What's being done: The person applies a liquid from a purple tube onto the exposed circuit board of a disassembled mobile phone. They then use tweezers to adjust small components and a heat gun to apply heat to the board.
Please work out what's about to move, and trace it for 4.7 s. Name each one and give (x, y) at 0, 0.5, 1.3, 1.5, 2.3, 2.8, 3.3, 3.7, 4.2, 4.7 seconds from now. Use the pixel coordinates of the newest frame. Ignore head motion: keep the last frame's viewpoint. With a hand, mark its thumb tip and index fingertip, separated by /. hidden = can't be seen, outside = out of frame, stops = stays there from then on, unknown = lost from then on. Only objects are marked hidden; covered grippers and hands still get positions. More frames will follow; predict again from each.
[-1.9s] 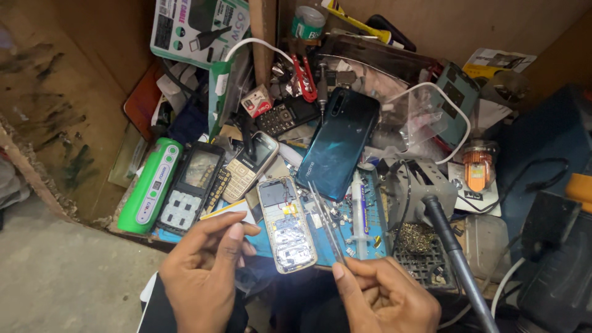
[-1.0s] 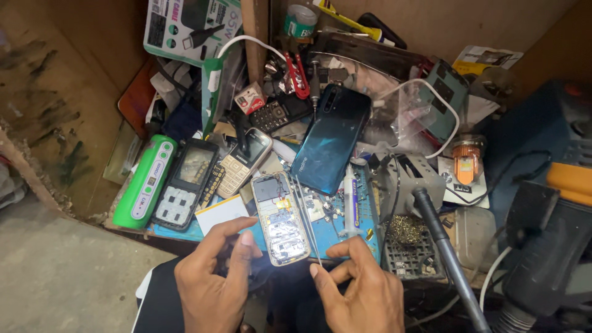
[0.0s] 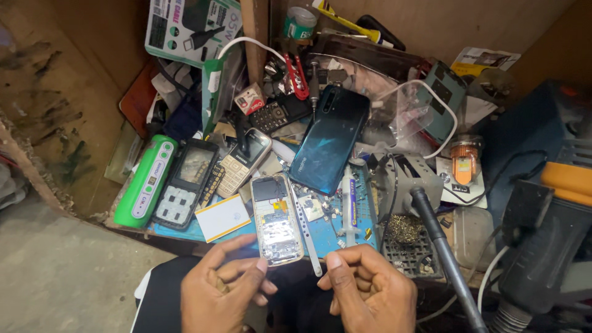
opened white phone with exposed circuit board: (277, 219) (275, 228) (304, 246) (303, 246) (278, 241) (242, 229) (240, 229) (238, 231) (219, 233) (219, 233)
metal tweezers: (304, 227) (304, 227) (304, 227) (304, 227) (304, 227) (304, 227) (301, 237) (297, 237) (324, 238) (335, 255)
left hand: (262, 262)/(253, 239) (250, 268)/(250, 247) (258, 284)/(268, 259) (253, 277)/(267, 255) (209, 243)/(256, 222) (172, 238)/(220, 208) (171, 237)/(220, 211) (167, 238)/(218, 211) (147, 242)/(199, 214) (148, 241)/(200, 213)
right hand: (331, 258)/(329, 261) (333, 256)/(329, 235) (331, 254)/(318, 234) (328, 258)/(316, 240) (303, 262)/(294, 248) (308, 261)/(310, 248) (303, 266)/(307, 227) (312, 255)/(311, 229) (355, 241)/(347, 229) (340, 254)/(361, 237)

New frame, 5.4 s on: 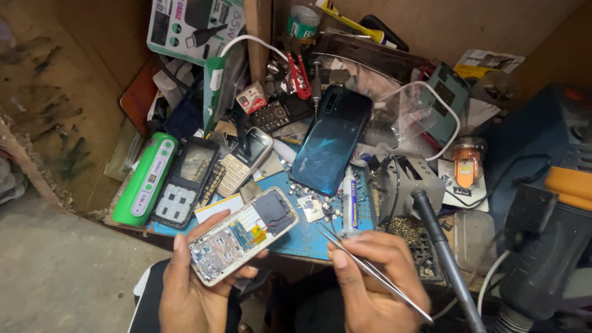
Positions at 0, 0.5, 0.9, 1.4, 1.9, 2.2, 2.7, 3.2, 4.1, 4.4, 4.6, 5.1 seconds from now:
opened white phone with exposed circuit board: (241, 236) (265, 245) (271, 249) (275, 254) stops
metal tweezers: (374, 272) (350, 277) (354, 273) (348, 278) (347, 277) (345, 274) (349, 276) (346, 274) (361, 276) (357, 278) (342, 277) (327, 279)
left hand: (173, 236)/(226, 214) (198, 235)/(249, 220) (206, 236)/(251, 223) (211, 238)/(261, 221) (213, 236)/(264, 224) (214, 235)/(268, 223) (217, 235)/(271, 224) (218, 234)/(271, 224) (213, 233)/(263, 226) (213, 235)/(264, 226) (214, 236)/(264, 225) (218, 234)/(269, 226)
right hand: (339, 253)/(346, 249) (323, 261)/(335, 261) (328, 260)/(336, 253) (319, 264)/(329, 255) (315, 258)/(324, 251) (314, 254)/(324, 249) (316, 253)/(325, 247) (317, 253)/(327, 248) (319, 262)/(331, 251) (317, 262)/(330, 256) (309, 266)/(320, 258) (301, 265)/(305, 258)

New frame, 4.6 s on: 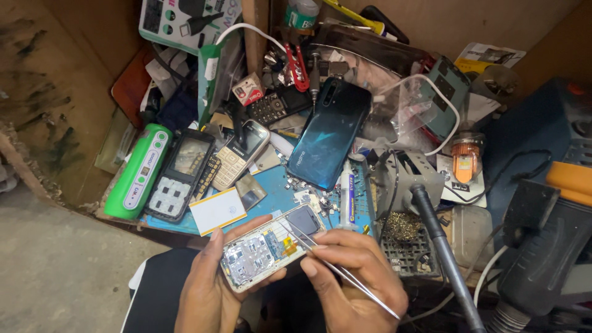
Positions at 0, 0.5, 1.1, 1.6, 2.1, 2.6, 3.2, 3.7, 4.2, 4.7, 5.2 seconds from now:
metal tweezers: (340, 271) (325, 273) (317, 281) (325, 275) (315, 281) (314, 283) (340, 270) (342, 272) (336, 275) (318, 286) (304, 294)
right hand: (308, 260)/(318, 252) (299, 259)/(304, 252) (290, 263)/(298, 253) (294, 257)/(301, 250) (288, 263)/(297, 255) (287, 262)/(296, 255) (314, 251)/(322, 244) (317, 249)/(324, 243) (308, 253)/(317, 249) (290, 267)/(299, 261) (278, 273)/(287, 268)

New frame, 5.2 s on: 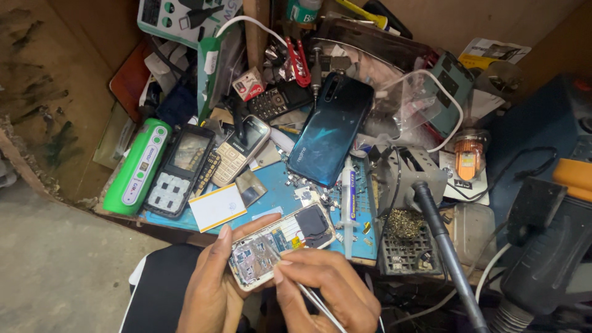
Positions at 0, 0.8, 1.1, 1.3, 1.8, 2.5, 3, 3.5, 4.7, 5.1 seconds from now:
opened white phone with exposed circuit board: (281, 247) (281, 247) (280, 247) (281, 247) (279, 246) (278, 247) (264, 232) stops
metal tweezers: (304, 290) (282, 300) (285, 300) (291, 295) (297, 291) (343, 271) (349, 281) (327, 291) (310, 302) (315, 301)
left hand: (220, 226)/(272, 219) (216, 225)/(272, 222) (216, 225)/(272, 221) (217, 225)/(272, 222) (217, 224)/(271, 219) (213, 223)/(270, 216) (193, 222)/(249, 204) stops
right hand: (279, 270)/(288, 264) (258, 282)/(264, 280) (260, 280)/(267, 277) (265, 277)/(273, 273) (273, 272)/(282, 268) (314, 251)/(323, 245) (318, 262)/(328, 261) (296, 273)/(302, 271) (280, 287)/(288, 283) (286, 282)/(293, 280)

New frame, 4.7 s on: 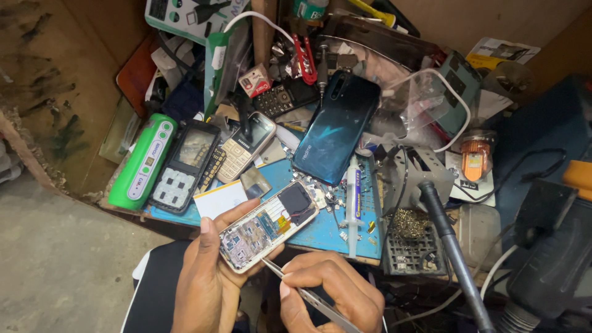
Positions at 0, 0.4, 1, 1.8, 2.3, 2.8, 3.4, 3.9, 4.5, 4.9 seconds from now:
metal tweezers: (315, 301) (321, 299) (334, 293) (347, 288) (362, 278) (363, 280) (355, 281) (338, 293) (336, 293) (326, 298)
right hand: (285, 285)/(293, 281) (292, 280)/(299, 277) (306, 272)/(314, 271) (315, 265)/(322, 263) (330, 255)/(335, 251) (332, 254)/(339, 250) (326, 260)/(332, 257) (308, 274)/(316, 269) (306, 274)/(312, 272) (297, 280)/(303, 276)

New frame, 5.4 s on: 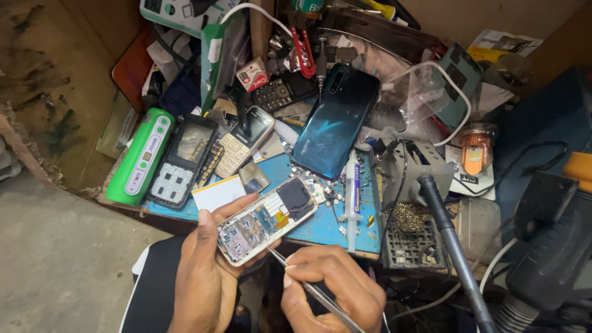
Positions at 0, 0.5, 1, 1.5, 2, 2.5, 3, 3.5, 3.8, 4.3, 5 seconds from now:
opened white phone with exposed circuit board: (266, 221) (266, 221) (266, 222) (266, 224) (261, 215) (233, 201) (221, 200) (227, 203) (237, 203) (266, 213) (290, 216)
metal tweezers: (318, 294) (315, 297) (312, 301) (321, 298) (354, 283) (337, 258) (312, 215) (292, 202) (296, 202) (296, 202) hidden
left hand: (198, 211)/(252, 198) (197, 212)/(252, 201) (199, 214)/(252, 198) (197, 213)/(252, 197) (193, 214)/(241, 188) (160, 216)/(206, 186) (146, 217)/(194, 187) (154, 219)/(201, 190) (165, 216)/(211, 185) (196, 219)/(241, 191) (248, 233)/(274, 200)
right hand: (288, 280)/(293, 274) (285, 283)/(290, 279) (280, 285)/(287, 280) (290, 279)/(298, 280) (331, 256)/(328, 241) (309, 241)/(316, 234) (302, 213)/(303, 200) (292, 212)/(287, 192) (313, 223)/(312, 201) (351, 265)/(337, 235) (324, 210)/(330, 177)

